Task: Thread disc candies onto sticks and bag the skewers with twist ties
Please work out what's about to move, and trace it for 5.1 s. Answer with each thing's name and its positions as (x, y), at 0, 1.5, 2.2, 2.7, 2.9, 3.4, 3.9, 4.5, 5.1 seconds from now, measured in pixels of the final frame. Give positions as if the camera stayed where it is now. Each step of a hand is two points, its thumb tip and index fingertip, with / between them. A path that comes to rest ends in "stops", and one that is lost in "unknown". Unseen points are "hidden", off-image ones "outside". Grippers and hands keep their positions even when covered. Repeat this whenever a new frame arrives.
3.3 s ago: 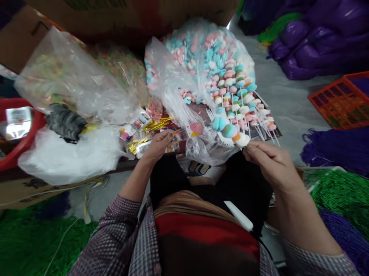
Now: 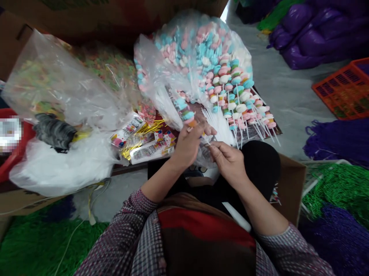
blue and white candy skewer: (189, 117) (186, 111) (183, 126) (208, 136) (194, 140) (131, 123) (133, 125) (132, 124) (135, 124)
clear printed candy wrapper: (184, 111) (184, 109) (182, 125) (208, 135) (195, 138) (130, 121) (132, 122) (131, 123) (134, 122)
gold twist tie: hidden hidden hidden hidden hidden hidden hidden (167, 113) (160, 119)
left hand: (205, 117)/(205, 124) (199, 136)/(197, 141) (195, 147)/(197, 155) (202, 148)/(198, 151) (189, 156)/(194, 168) (136, 133)/(146, 140) (138, 133)/(145, 141) (137, 133)/(143, 141) (141, 131)/(146, 139)
right hand: (208, 146)/(207, 154) (204, 145)/(200, 150) (204, 148)/(203, 149) (193, 133)/(200, 133) (184, 145)/(188, 134) (151, 126)/(150, 124) (172, 120)/(169, 118) (171, 112)/(170, 113) (155, 125)/(159, 127)

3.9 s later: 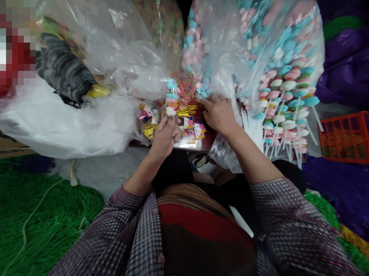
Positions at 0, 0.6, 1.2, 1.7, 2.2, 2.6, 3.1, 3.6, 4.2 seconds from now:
blue and white candy skewer: (171, 98) (170, 97) (173, 98) (196, 101) (199, 101) (206, 105) (231, 123) (225, 109) (217, 119)
clear printed candy wrapper: (171, 95) (170, 95) (173, 95) (196, 99) (200, 99) (207, 103) (233, 122) (226, 107) (218, 116)
gold twist tie: hidden (198, 97) (202, 103) (193, 119) (195, 118) (198, 121) (208, 141) (210, 124) (210, 138)
right hand: (204, 107)/(199, 103) (204, 98)/(201, 98) (192, 107)/(195, 111) (195, 120)/(194, 118) (196, 121)/(196, 124) (200, 122)/(202, 128) (211, 142)/(208, 137) (213, 125)/(212, 128) (214, 138)/(211, 140)

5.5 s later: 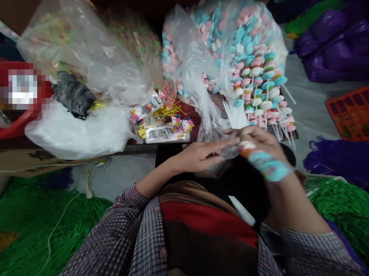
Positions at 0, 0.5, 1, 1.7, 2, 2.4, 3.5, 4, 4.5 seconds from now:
clear printed candy wrapper: hidden (170, 133) (174, 121) (204, 122) (207, 129) (205, 129) (205, 122) (205, 125) (198, 116)
left hand: (221, 156)/(236, 142) (179, 123)/(174, 122) (180, 106)/(181, 110) (204, 126)/(193, 132) (205, 132)/(197, 134) (202, 127)/(192, 137) (201, 121)/(195, 132) (200, 116)/(194, 132) (193, 105)/(189, 119)

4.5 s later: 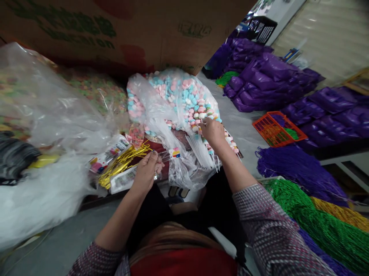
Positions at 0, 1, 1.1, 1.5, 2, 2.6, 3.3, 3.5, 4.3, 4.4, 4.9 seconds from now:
clear printed candy wrapper: (166, 156) (157, 155) (159, 156) (168, 159) (164, 159) (171, 164) (179, 171) (177, 169) (178, 139) (180, 142) (172, 146)
pink and white candy skewer: (209, 120) (191, 152) (192, 155) (203, 141) (201, 157) (200, 160) (191, 168) (191, 166) (191, 151) (190, 152) (181, 156)
left hand: (159, 150)/(158, 159) (150, 152)/(150, 164) (151, 153)/(153, 164) (162, 160)/(161, 161) (157, 160)/(157, 162) (163, 165)/(165, 166) (173, 174)/(175, 169) (162, 164)/(176, 163) (198, 157)/(192, 162) (199, 163)/(189, 164) (187, 137)/(185, 153)
right hand: (200, 123)/(202, 123) (204, 159)/(204, 162) (206, 161)/(205, 163) (209, 158)/(207, 160) (214, 161)/(214, 163) (217, 162)/(216, 164) (211, 167)/(211, 169) (209, 169)/(209, 170) (203, 167)/(199, 168) (204, 167)/(198, 168) (195, 171)/(191, 173)

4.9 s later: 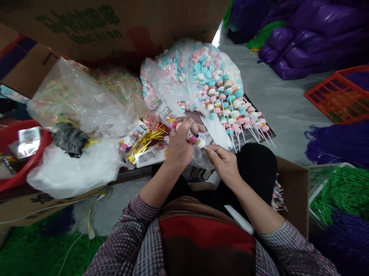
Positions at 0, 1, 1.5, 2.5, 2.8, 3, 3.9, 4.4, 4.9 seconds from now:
clear printed candy wrapper: (175, 123) (174, 126) (177, 124) (180, 120) (177, 120) (182, 110) (184, 118) (179, 124) (178, 124)
pink and white candy skewer: (189, 134) (181, 131) (182, 128) (187, 126) (183, 125) (187, 117) (187, 122) (182, 127) (180, 128)
left hand: (190, 112)/(191, 130) (175, 108)/(182, 116) (186, 118)/(189, 131) (181, 115)/(195, 116) (186, 119)/(193, 123) (202, 134)/(202, 136) (200, 137)/(194, 142) (182, 122)/(191, 121) (193, 129)/(201, 130)
right hand: (205, 149)/(203, 151) (199, 153)/(193, 155) (199, 149)/(194, 143) (200, 138)/(198, 137) (197, 144)/(196, 150) (200, 140)/(198, 147) (200, 144)/(197, 148) (198, 148)/(196, 152) (193, 152)/(197, 163)

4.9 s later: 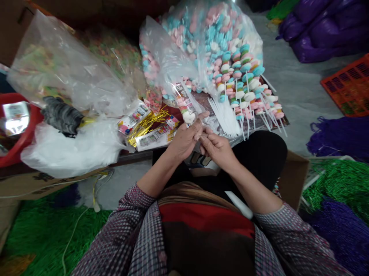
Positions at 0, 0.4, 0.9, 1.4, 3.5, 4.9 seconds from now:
clear printed candy wrapper: (184, 103) (226, 130) (204, 119) (133, 99) (170, 101) (180, 99)
pink and white candy skewer: (186, 108) (224, 136) (203, 121) (133, 102) (169, 102) (179, 100)
left hand: (203, 110)/(210, 112) (233, 158)/(225, 167) (200, 142)/(203, 152) (142, 117)/(146, 124) (169, 115)/(169, 126) (170, 116)/(176, 126)
right hand: (200, 136)/(202, 148) (220, 123)/(207, 120) (196, 126)/(198, 117) (161, 116)/(160, 118) (173, 122)/(174, 125) (173, 116)/(178, 123)

